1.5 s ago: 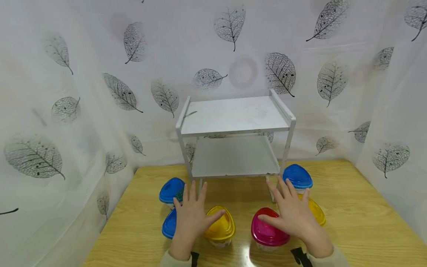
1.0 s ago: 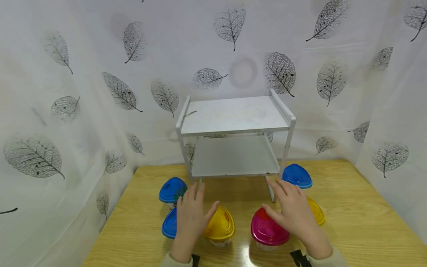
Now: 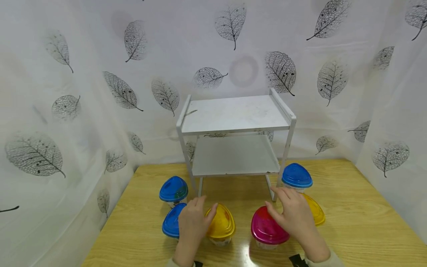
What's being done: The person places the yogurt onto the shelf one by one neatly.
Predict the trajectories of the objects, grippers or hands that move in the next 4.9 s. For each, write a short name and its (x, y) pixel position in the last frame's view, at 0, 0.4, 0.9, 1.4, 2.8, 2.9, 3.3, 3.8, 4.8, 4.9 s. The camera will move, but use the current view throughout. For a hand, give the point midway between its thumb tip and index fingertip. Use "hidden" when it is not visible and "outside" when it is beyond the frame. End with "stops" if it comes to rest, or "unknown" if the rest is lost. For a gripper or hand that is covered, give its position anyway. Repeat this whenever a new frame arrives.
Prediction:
yellow-lidded mango yogurt cup: (314, 211) (314, 211) (314, 211) (314, 211) (314, 211) (314, 211) (314, 211) (314, 211) (295, 209) (295, 209)
left hand: (211, 203) (210, 203) (206, 198) (199, 185) (187, 155) stops
right hand: (268, 196) (269, 196) (273, 196) (279, 198) (316, 203) (316, 204) (309, 206) (307, 210) (299, 207) (298, 207)

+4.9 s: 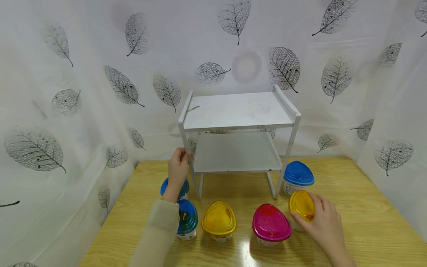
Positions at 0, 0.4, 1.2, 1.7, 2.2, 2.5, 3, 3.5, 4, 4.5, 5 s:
right hand: (300, 205) (302, 205) (306, 205) (307, 204) (308, 206) (309, 201) (306, 202) (309, 204) (308, 204) (311, 202) (308, 201)

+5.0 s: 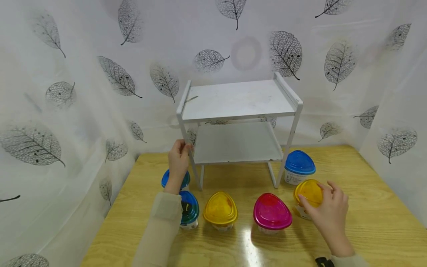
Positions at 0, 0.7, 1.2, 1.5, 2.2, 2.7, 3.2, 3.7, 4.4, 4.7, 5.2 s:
right hand: (308, 191) (312, 192) (314, 193) (314, 193) (311, 192) (312, 192) (311, 191) (314, 192) (313, 191) (314, 190) (318, 189)

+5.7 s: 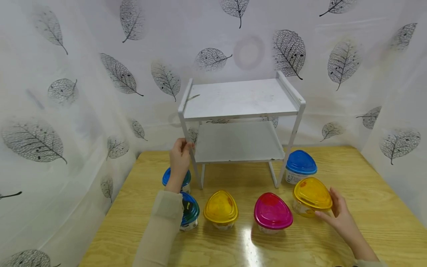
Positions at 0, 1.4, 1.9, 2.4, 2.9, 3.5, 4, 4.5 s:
yellow-lidded mango yogurt cup: (311, 197) (311, 196) (309, 196) (312, 194) (311, 189) (308, 185) (303, 179) (300, 173)
right hand: (325, 198) (310, 199) (311, 198) (311, 195) (309, 192) (305, 188) (301, 183) (297, 178)

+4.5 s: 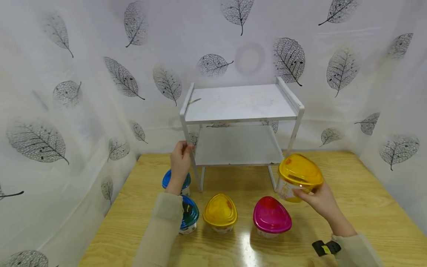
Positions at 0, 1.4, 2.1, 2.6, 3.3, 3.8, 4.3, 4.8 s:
yellow-lidded mango yogurt cup: (299, 177) (297, 159) (297, 136) (293, 115) (275, 89) (263, 88) (256, 89) (256, 89)
right hand: (297, 182) (293, 165) (292, 143) (289, 119) (272, 92) (263, 89) (257, 87) (258, 88)

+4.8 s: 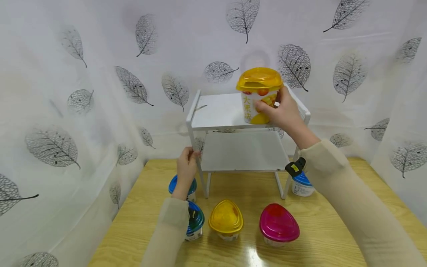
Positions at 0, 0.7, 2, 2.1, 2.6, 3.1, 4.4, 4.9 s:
yellow-lidded mango yogurt cup: (260, 95) (258, 95) (224, 97) (218, 97) (205, 98) stops
right hand: (261, 94) (265, 101) (232, 103) (227, 105) (215, 108) (213, 107) (280, 124) (296, 153)

